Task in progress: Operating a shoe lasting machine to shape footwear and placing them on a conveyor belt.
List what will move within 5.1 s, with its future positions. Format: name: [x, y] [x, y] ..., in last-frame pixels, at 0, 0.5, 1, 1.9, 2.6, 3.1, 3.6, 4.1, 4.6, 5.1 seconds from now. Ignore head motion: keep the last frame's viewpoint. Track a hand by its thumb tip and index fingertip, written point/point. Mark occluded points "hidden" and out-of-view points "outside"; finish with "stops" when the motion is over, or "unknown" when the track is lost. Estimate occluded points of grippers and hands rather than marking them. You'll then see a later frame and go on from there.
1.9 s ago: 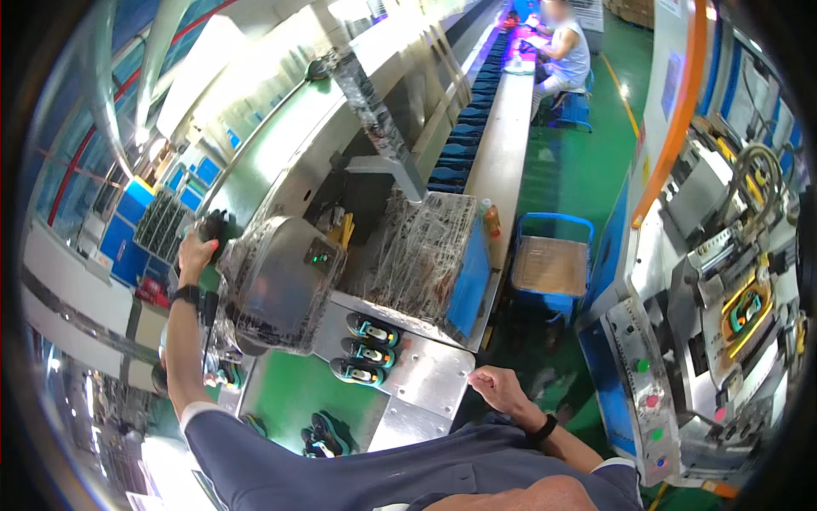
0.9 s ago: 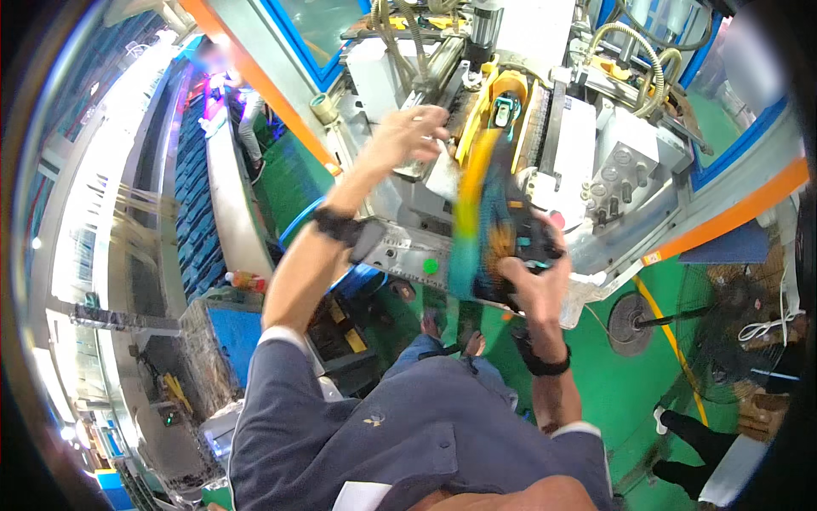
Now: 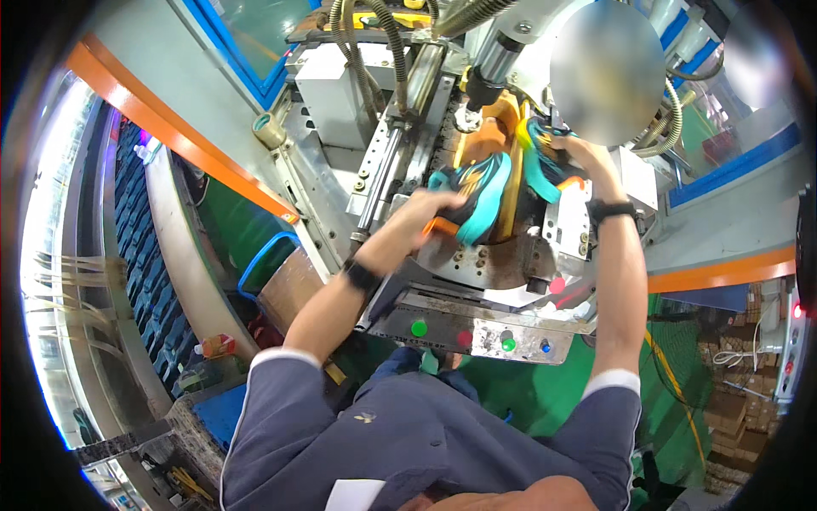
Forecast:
black and teal sneaker: [546, 156] [490, 158] [502, 131] [502, 131] [502, 131] [502, 131] [502, 131] [502, 131] [478, 124] [467, 222]
black and teal sneaker: [472, 198] [302, 345] [358, 408] outside [329, 507] [334, 509] stops
black and teal sneaker: hidden hidden hidden hidden outside outside outside [441, 342] [617, 252] [514, 143]
left hand: [461, 197]/[465, 201] [309, 391]/[301, 365] [370, 428]/[364, 416] outside [336, 493]/[343, 508] [343, 497]/[343, 510] outside/[251, 484] [429, 356]/[413, 315] [498, 152]/[465, 136] [447, 230]/[449, 223]
right hand: [557, 138]/[573, 142] [485, 135]/[503, 127] [396, 307]/[393, 303] [219, 455]/[209, 453] unknown

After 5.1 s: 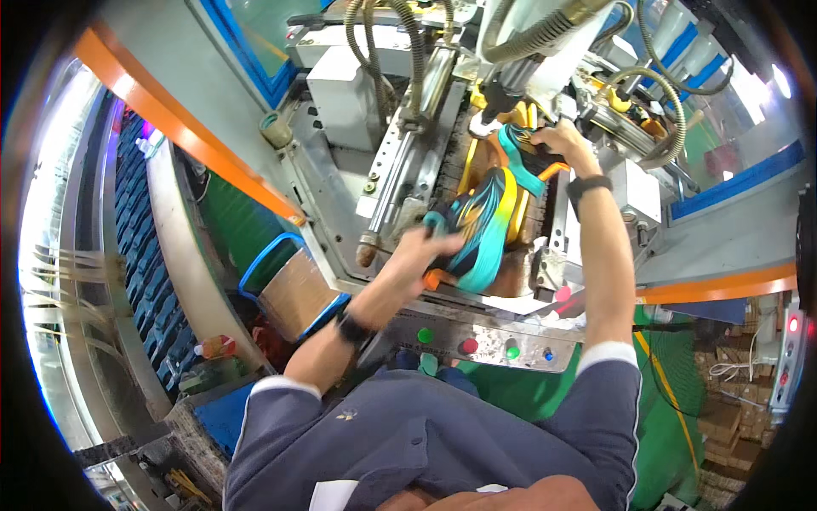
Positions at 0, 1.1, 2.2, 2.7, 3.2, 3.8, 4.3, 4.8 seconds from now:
black and teal sneaker: [475, 230] [296, 461] outside outside [361, 506] outside outside outside
black and teal sneaker: [526, 153] [483, 178] [483, 178] [483, 178] [483, 178] hidden hidden hidden
black and teal sneaker: hidden hidden hidden hidden hidden hidden [104, 466] [134, 503]
left hand: [461, 239]/[461, 232] [309, 435]/[305, 431] [357, 510]/outside outside [365, 507]/[366, 502] outside outside outside/[302, 509]
right hand: [535, 135]/[547, 138] [392, 483]/[381, 480] [207, 428]/[194, 418] [419, 362]/[414, 350] [434, 338]/[421, 327] [126, 478]/[117, 475] [97, 445]/[87, 430] [114, 474]/[106, 464]

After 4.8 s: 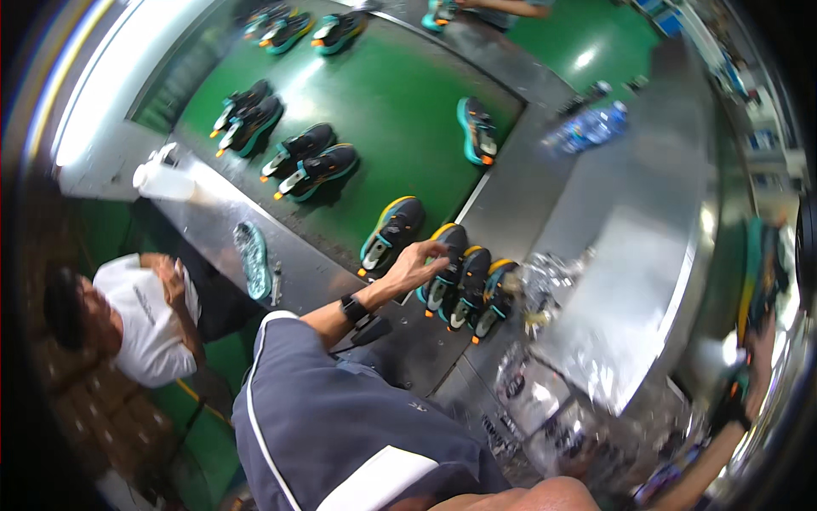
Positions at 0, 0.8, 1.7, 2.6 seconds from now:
black and teal sneaker: [762, 275] outside outside outside
left hand: [447, 267]/[447, 255] outside outside outside
right hand: [758, 311]/[763, 296] outside outside outside

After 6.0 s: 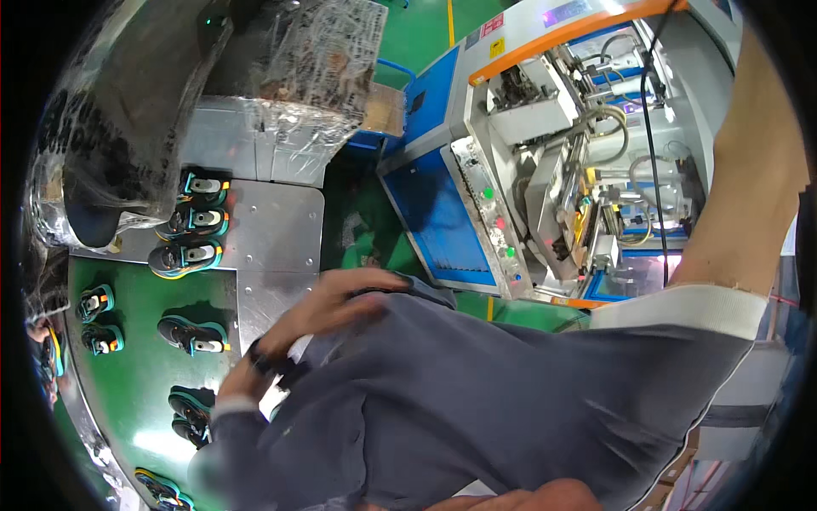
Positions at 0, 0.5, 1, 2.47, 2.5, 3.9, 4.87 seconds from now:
black and teal sneaker: hidden hidden [641, 217] hidden hidden [614, 193] [565, 146]
black and teal sneaker: hidden hidden hidden hidden hidden [598, 231] [573, 185]
left hand: [365, 305]/[379, 290] [530, 379]/[540, 379] [528, 359]/[540, 359] [252, 263]/[259, 256] [254, 260]/[262, 254] [579, 199]/[567, 189] [537, 146]/[529, 137]

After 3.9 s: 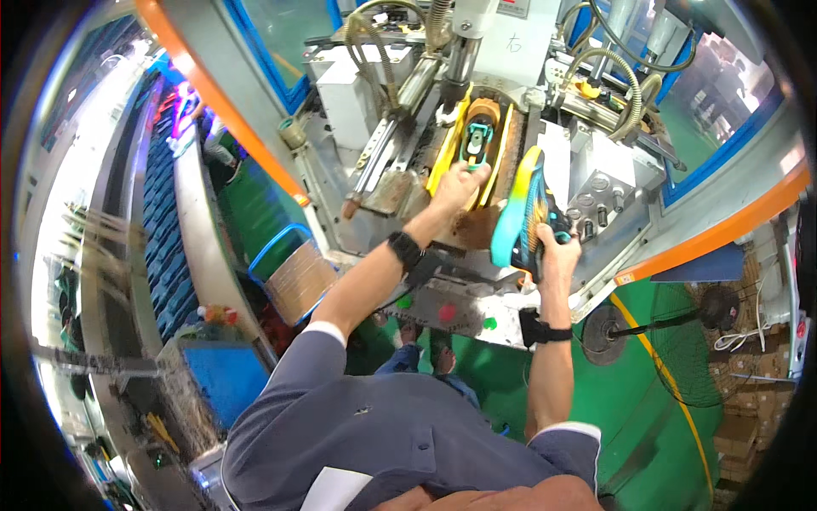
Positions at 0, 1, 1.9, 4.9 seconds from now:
black and teal sneaker: [477, 138] [333, 215] [308, 282] [300, 499]
black and teal sneaker: [526, 215] [484, 146] hidden hidden
left hand: [485, 172]/[469, 169] [314, 265]/[318, 246] [299, 316]/[307, 310] [444, 444]/[465, 419]
right hand: [539, 227]/[552, 222] [483, 134]/[501, 125] [427, 283]/[426, 277] unknown

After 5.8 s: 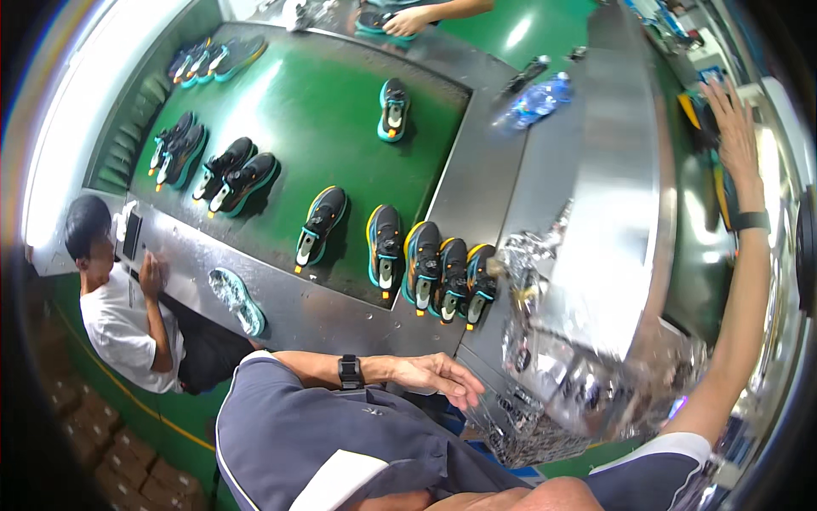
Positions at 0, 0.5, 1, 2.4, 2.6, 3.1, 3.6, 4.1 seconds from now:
black and teal sneaker: hidden hidden outside outside outside outside [346, 327] [355, 242]
black and teal sneaker: [725, 192] [744, 281] outside outside outside outside hidden hidden
left hand: [462, 395]/[483, 393] [468, 418]/[490, 411] outside outside outside [415, 499]/[419, 486] [342, 298]/[336, 287] [366, 258]/[345, 234]
right hand: [732, 132]/[708, 85] [762, 289]/[781, 270] outside outside outside [413, 494]/[417, 493] [483, 496]/[490, 494] [582, 427]/[593, 422]

